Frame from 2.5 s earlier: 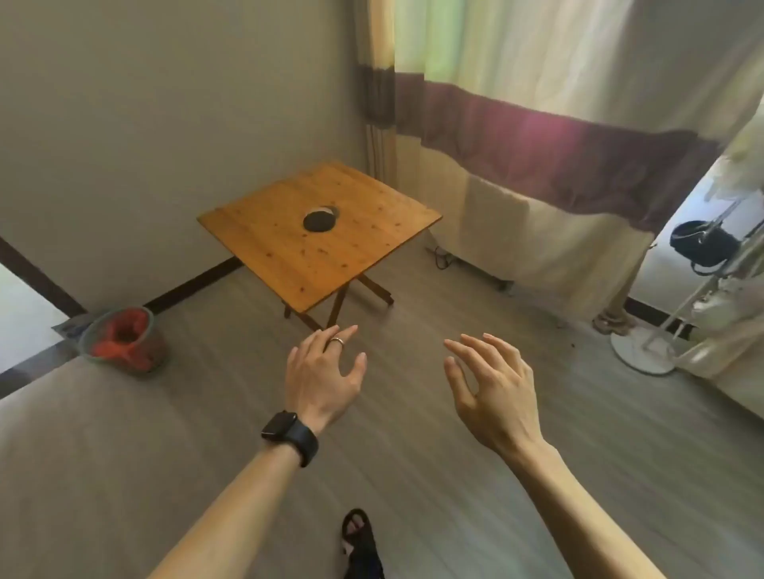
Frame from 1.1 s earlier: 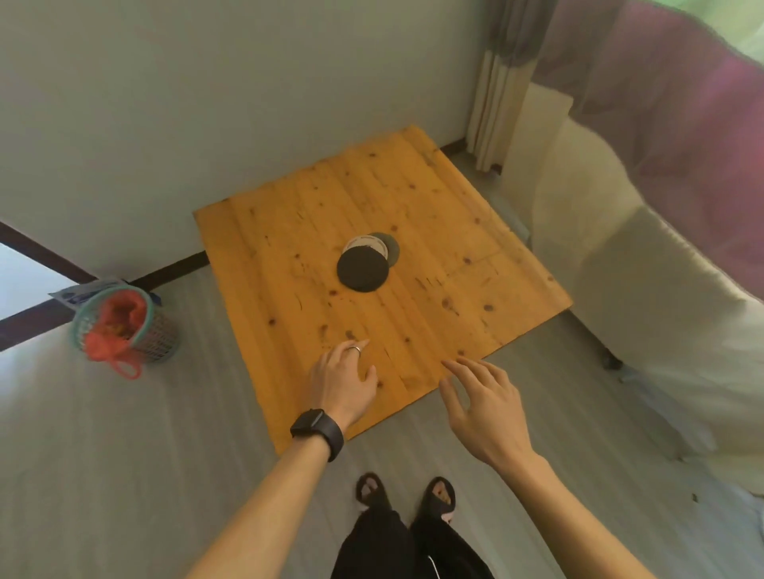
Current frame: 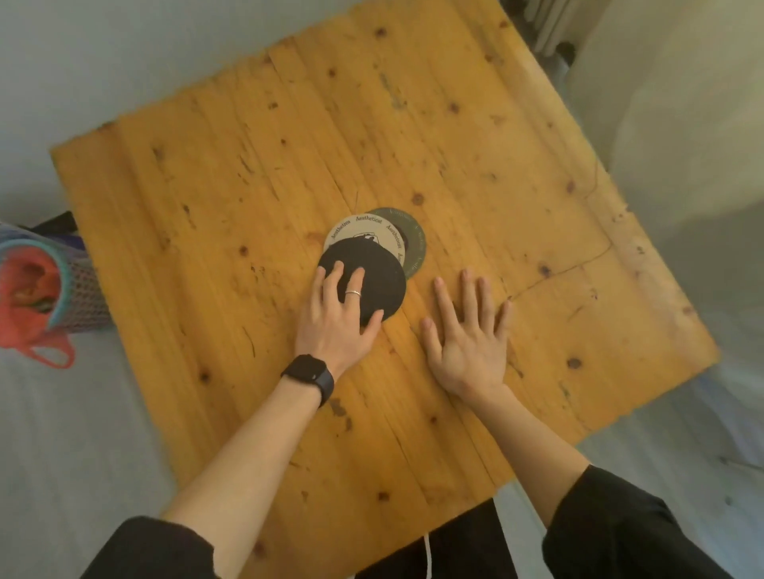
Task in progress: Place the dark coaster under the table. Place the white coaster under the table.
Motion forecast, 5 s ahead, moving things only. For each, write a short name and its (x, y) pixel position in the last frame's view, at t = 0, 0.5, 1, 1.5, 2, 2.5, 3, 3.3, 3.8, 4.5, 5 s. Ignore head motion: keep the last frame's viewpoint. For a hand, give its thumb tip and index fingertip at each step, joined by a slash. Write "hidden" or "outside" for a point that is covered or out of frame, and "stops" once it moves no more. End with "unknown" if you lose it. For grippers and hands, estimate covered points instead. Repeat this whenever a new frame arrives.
dark brown coaster with coffee cup print: (362, 281) (360, 278) (382, 317) (443, 445) (480, 468) (475, 444) stops
left hand: (376, 312)/(355, 273) (367, 291)/(367, 290) (345, 338)/(338, 294) (410, 426)/(405, 392) (445, 486)/(439, 480) (442, 465)/(438, 471) (442, 464)/(438, 470) (445, 468)/(427, 449) (441, 459)/(423, 437) (401, 315)/(373, 276) (372, 295)/(377, 274)
right hand: (427, 319)/(443, 282) (426, 318)/(441, 278) (449, 310)/(448, 303) (479, 428)/(476, 416) (514, 447)/(512, 435) (503, 422)/(507, 413) (504, 420)/(507, 412) (502, 422)/(512, 416) (501, 425)/(500, 417) (432, 292)/(438, 251) (431, 291)/(437, 251)

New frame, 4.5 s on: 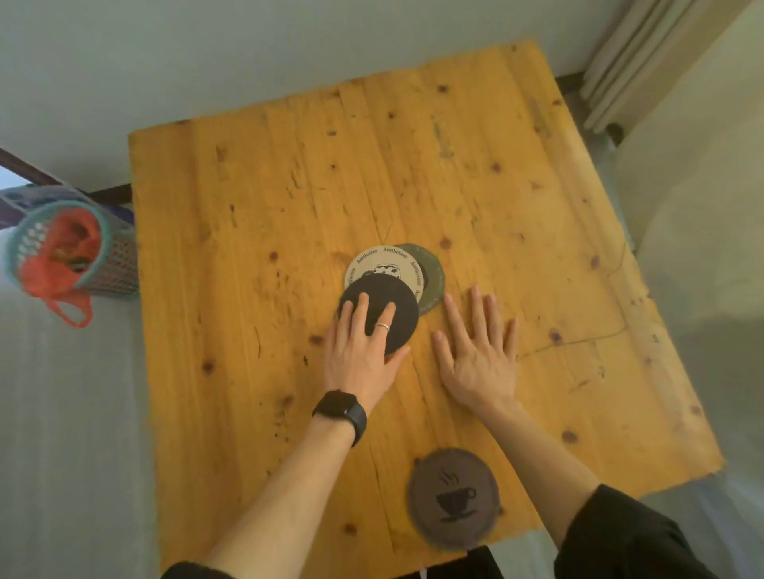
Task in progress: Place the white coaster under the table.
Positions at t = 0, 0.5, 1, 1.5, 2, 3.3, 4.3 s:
grey-white coaster with teapot print: (378, 312) (372, 299) (419, 345) (558, 549) outside (756, 250) (560, 211)
left hand: (405, 348)/(387, 305) (381, 323)/(391, 303) (381, 357)/(375, 326) (545, 532)/(521, 473) outside (759, 259)/(729, 253) (588, 226)/(575, 237)
right hand: (440, 332)/(454, 295) (439, 331)/(453, 294) (500, 348)/(465, 365) outside/(642, 570) outside outside (557, 177)/(554, 176)

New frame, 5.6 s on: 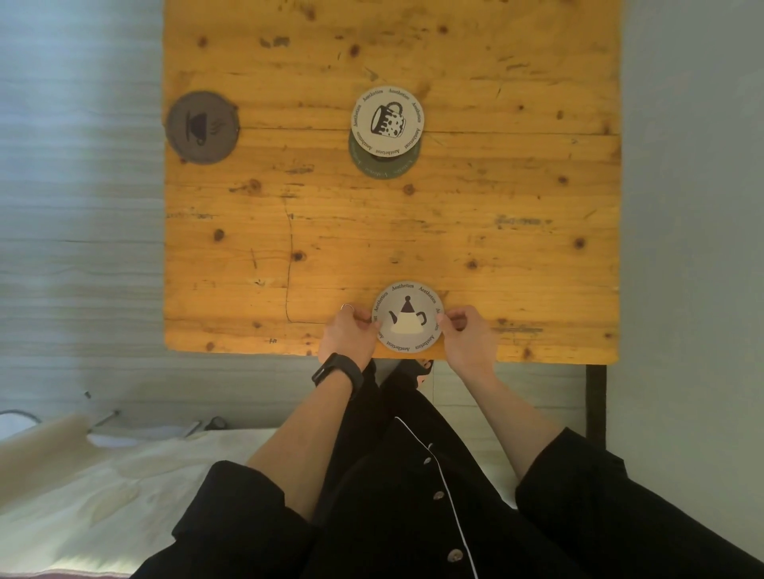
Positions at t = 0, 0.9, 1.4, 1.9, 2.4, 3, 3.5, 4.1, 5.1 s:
cream-white coaster with mug print: (387, 121) (387, 121) (389, 122) (390, 119) (439, 212) (446, 264) (600, 397) outside (698, 177)
left hand: (378, 319)/(369, 315) (381, 273)/(374, 261) (387, 152)/(381, 126) (379, 140)/(396, 120) (407, 229)/(432, 218) (426, 260)/(422, 239) (574, 376)/(581, 350) outside (668, 184)/(641, 193)
right hand: (441, 311)/(447, 316) (437, 295)/(439, 293) (437, 205)/(465, 173) (440, 199)/(468, 170) (479, 208)/(476, 214) (463, 282)/(476, 274) (640, 427)/(655, 419) outside (748, 156)/(750, 148)

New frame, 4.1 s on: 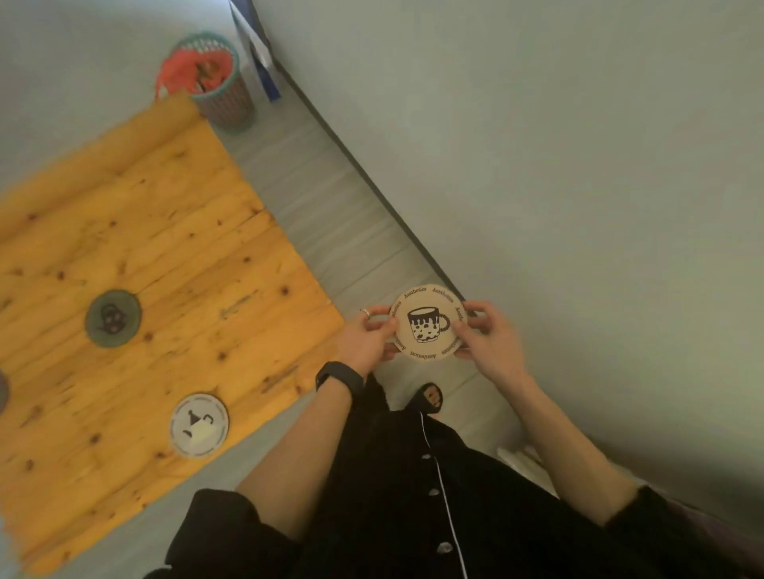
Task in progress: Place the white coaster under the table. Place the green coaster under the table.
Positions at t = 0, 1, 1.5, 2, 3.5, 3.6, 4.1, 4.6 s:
cream-white coaster with mug print: (426, 322) (289, 210) (243, 208) (237, 225) stops
left hand: (396, 320)/(393, 312) (272, 234)/(274, 244) (249, 232)/(251, 243) (244, 248)/(246, 255) (237, 245)/(233, 246) (234, 246)/(234, 246) (200, 260)/(199, 275) (121, 305)/(120, 323)
right hand: (454, 321)/(459, 307) (301, 190)/(300, 184) (236, 188)/(234, 187) (227, 205)/(228, 205) (220, 208)/(220, 206) (220, 207)/(218, 203) (192, 221)/(188, 226) (146, 245)/(115, 240)

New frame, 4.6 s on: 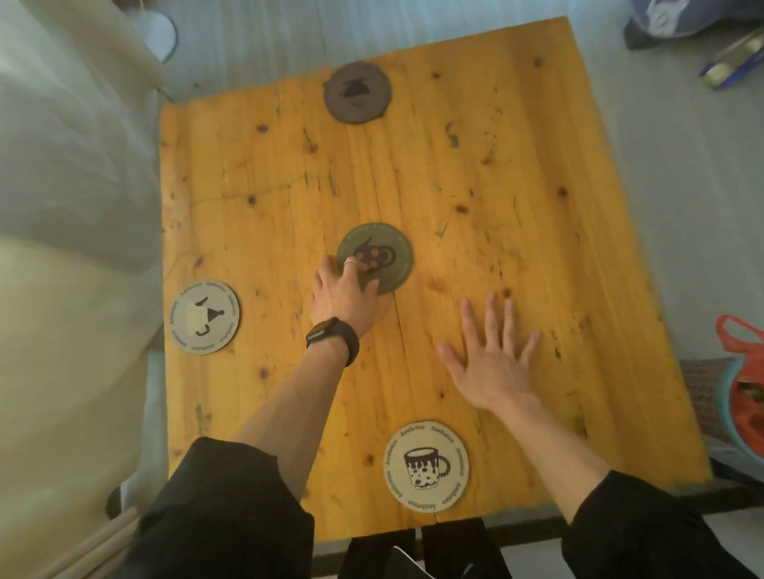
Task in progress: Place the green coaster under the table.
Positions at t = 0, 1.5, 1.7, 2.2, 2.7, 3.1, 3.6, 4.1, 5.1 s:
green coaster with dotted teapot print: (375, 258) (573, 515) (649, 529) outside outside outside (693, 187) (606, 222) (579, 235)
left hand: (375, 282)/(360, 269) (540, 501)/(531, 481) (622, 504)/(608, 485) outside outside outside (705, 216)/(693, 225) (624, 253)/(622, 255) (595, 266)/(579, 265)
right hand: (442, 342)/(472, 299) (633, 569)/(635, 537) outside/(713, 556) outside outside outside (723, 143)/(710, 143) (616, 180)/(604, 180) (575, 198)/(571, 196)

